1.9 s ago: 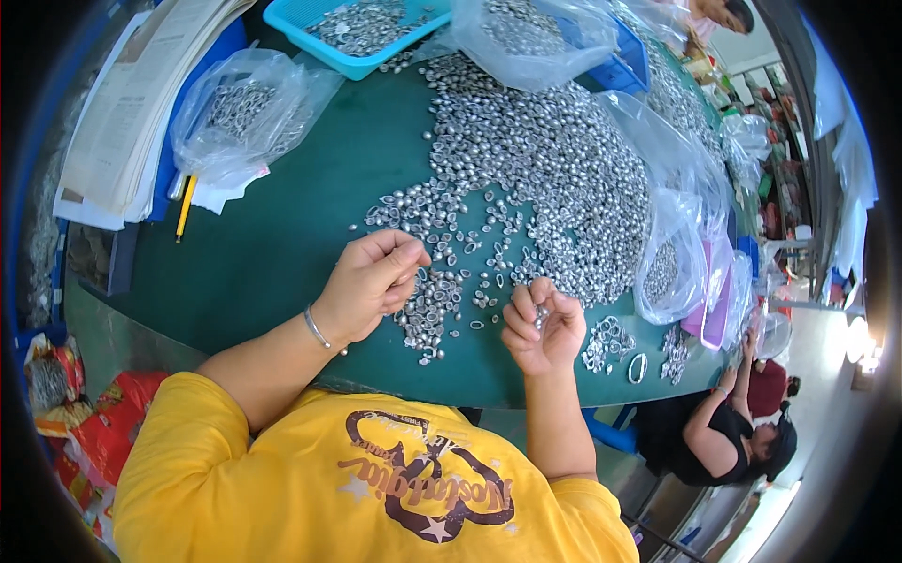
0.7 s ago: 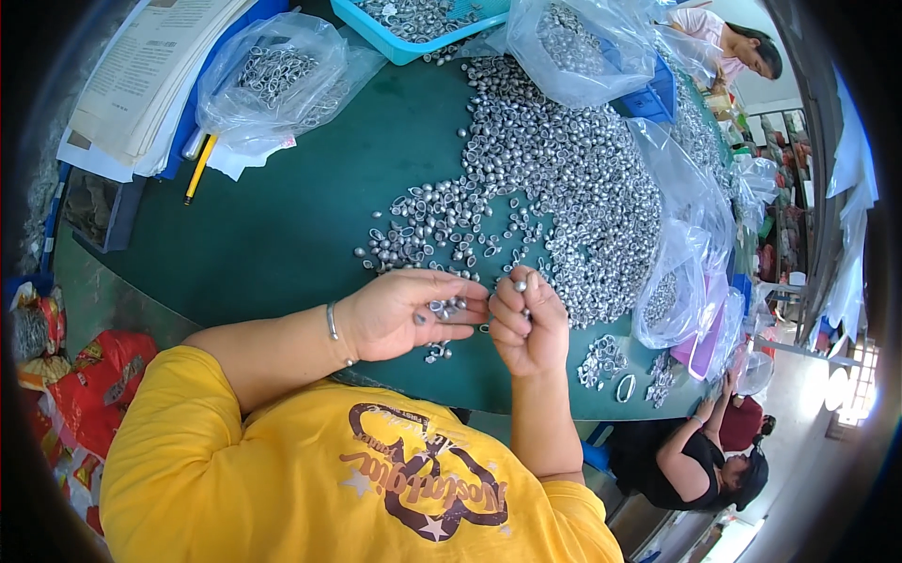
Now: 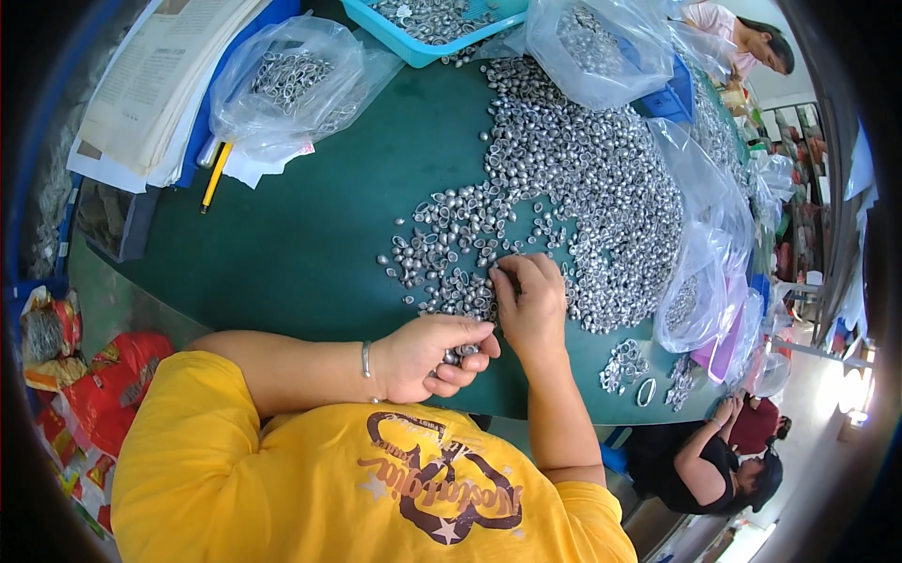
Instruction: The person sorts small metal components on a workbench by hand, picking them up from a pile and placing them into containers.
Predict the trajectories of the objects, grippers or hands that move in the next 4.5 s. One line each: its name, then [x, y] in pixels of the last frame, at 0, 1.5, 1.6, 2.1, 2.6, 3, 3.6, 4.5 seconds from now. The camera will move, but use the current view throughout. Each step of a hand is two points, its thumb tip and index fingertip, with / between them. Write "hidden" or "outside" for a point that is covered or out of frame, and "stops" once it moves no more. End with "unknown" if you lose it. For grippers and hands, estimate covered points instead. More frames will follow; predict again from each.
handful of small silver metal caps: [459, 353] [439, 404] stops
left hand: [484, 327]/[491, 355] [470, 386]/[474, 413] stops
right hand: [500, 273]/[507, 265] [518, 270]/[506, 257] [534, 269]/[519, 258] [500, 247]/[503, 238] [500, 268]/[524, 256] [515, 262]/[535, 254] [507, 257]/[509, 256] [499, 272]/[503, 272]

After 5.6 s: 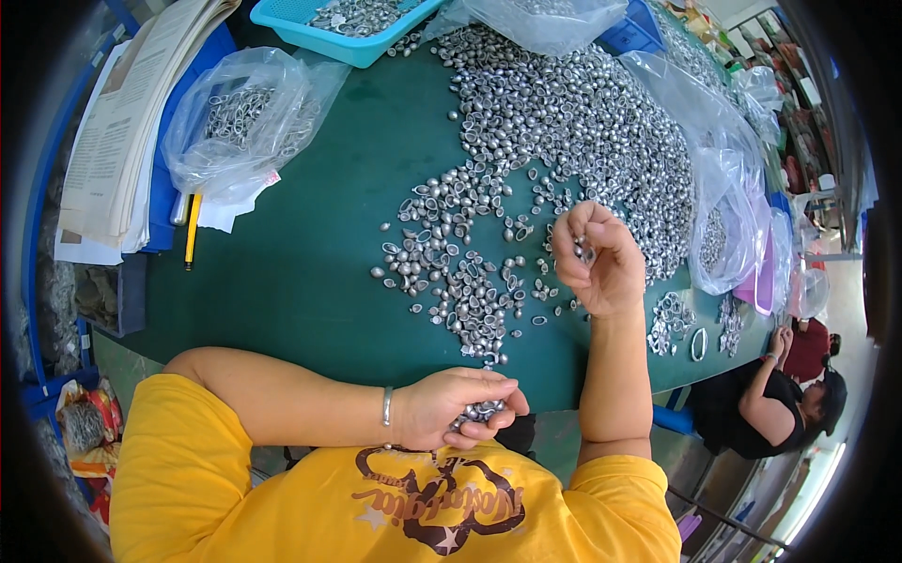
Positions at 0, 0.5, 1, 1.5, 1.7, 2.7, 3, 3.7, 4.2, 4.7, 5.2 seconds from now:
right hand: [575, 228]/[567, 227] [598, 226]/[585, 234] [550, 267]/[543, 263] [513, 250]/[512, 237] [525, 264]/[521, 252] [532, 299]/[537, 292] [573, 294]/[564, 304] [533, 300]/[532, 292] [522, 279]/[520, 272] [540, 274]/[535, 269] [547, 266]/[541, 269]

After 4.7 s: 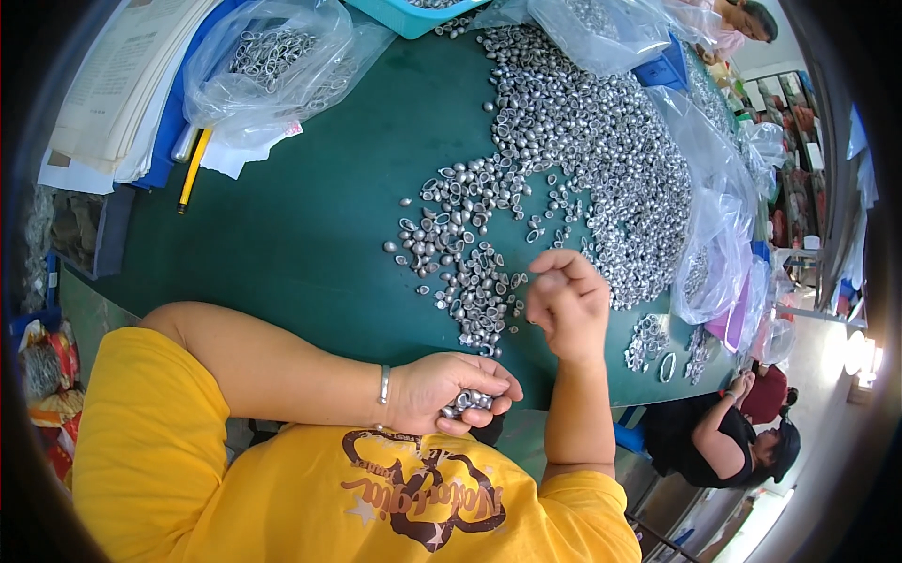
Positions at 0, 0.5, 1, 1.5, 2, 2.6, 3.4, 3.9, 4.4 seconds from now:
small bunch of silver metal caps: hidden hidden hidden hidden [566, 282] hidden hidden hidden [560, 301]
right hand: [546, 276]/[543, 270] [553, 269]/[547, 271] [494, 285]/[495, 280] [518, 285]/[518, 286] [558, 269]/[554, 260] [502, 292]/[504, 281] [490, 297]/[493, 289] [491, 295]/[492, 282] [559, 289]/[551, 277]

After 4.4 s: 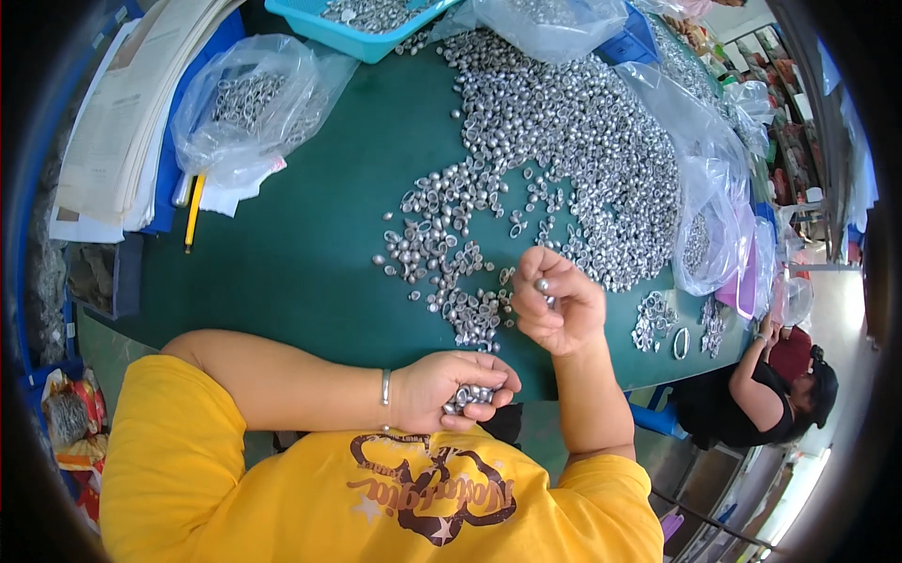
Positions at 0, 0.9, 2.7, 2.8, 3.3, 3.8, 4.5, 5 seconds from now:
handful of small silver metal caps: [469, 398] [473, 400] [468, 402] [467, 402] [470, 401] [468, 419] stops
small bunch of silver metal caps: [545, 291] hidden [564, 305] [564, 308] [555, 322] [546, 334] [543, 345] [536, 323]
left hand: [500, 375]/[512, 388] [505, 380]/[517, 389] [502, 381]/[513, 392] [502, 380]/[513, 391] [503, 379]/[513, 390] [504, 404]/[512, 419] stops
right hand: [543, 280]/[532, 269] [473, 300]/[475, 294] [582, 270]/[544, 275] [589, 269]/[542, 278] [510, 327]/[513, 318] [514, 332]/[517, 326] [505, 345]/[507, 342] [506, 324]/[508, 321]

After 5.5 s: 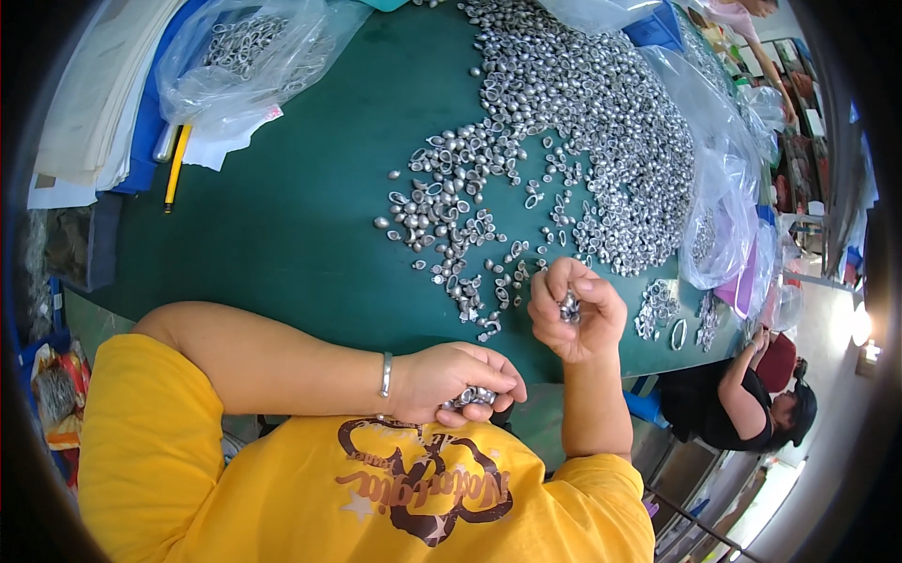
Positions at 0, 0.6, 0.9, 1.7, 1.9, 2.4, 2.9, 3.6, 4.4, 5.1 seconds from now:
handful of small silver metal caps: [471, 398] [475, 397] [477, 396] [476, 397] [477, 397] [480, 398] [476, 392] [467, 306] outside hidden
small bunch of silver metal caps: [569, 307] [544, 290] [542, 293] [536, 306] [537, 300] [539, 285] [551, 261] [565, 233] hidden hidden
right hand: [578, 278]/[565, 291] [509, 288]/[507, 284] [490, 297]/[490, 285] [526, 314]/[525, 311] [477, 302]/[472, 288] [537, 271]/[524, 264] [478, 224]/[484, 222] [566, 186]/[557, 205] [556, 267]/[586, 266] [516, 184]/[517, 179]

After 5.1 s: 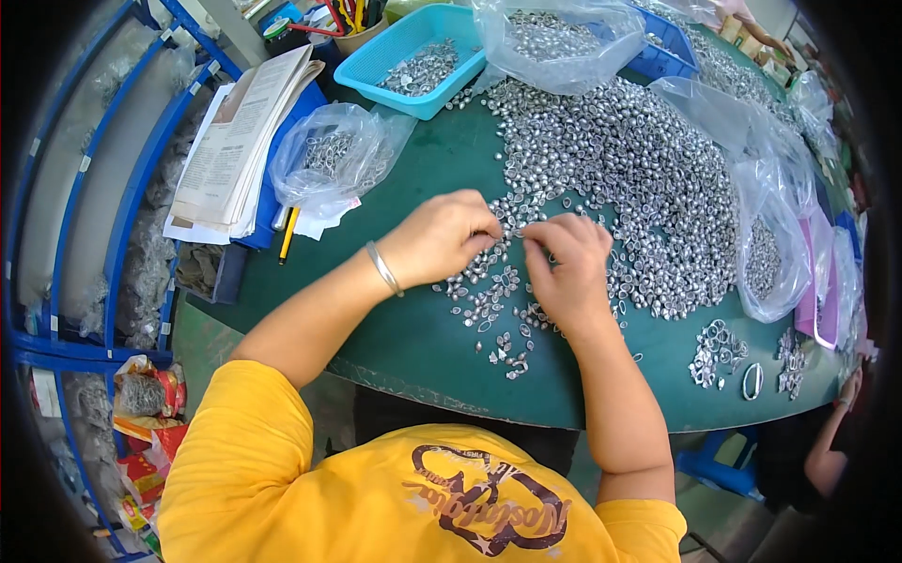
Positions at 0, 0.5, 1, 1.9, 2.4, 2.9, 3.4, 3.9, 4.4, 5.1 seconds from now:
small silver metal cap: hidden hidden [511, 250] [456, 276] hidden hidden hidden [418, 248] hidden hidden
small silver metal cap: hidden hidden [555, 241] [546, 285] hidden hidden hidden hidden hidden hidden
left hand: [490, 244]/[495, 233] [496, 251]/[496, 240] [505, 258]/[514, 244] [455, 269]/[476, 251] [435, 267]/[439, 269] [478, 258]/[475, 251] [485, 261]/[488, 259] [420, 235]/[430, 230] [451, 291]/[452, 283] [469, 266]/[465, 256]
right hand: [534, 242]/[531, 237] [519, 264]/[522, 256] [564, 232]/[553, 221] [551, 280]/[544, 256] [526, 260]/[531, 258] [522, 239]/[520, 243] [548, 238]/[543, 238] [579, 249]/[577, 247] [503, 267]/[497, 258] [521, 267]/[507, 272]

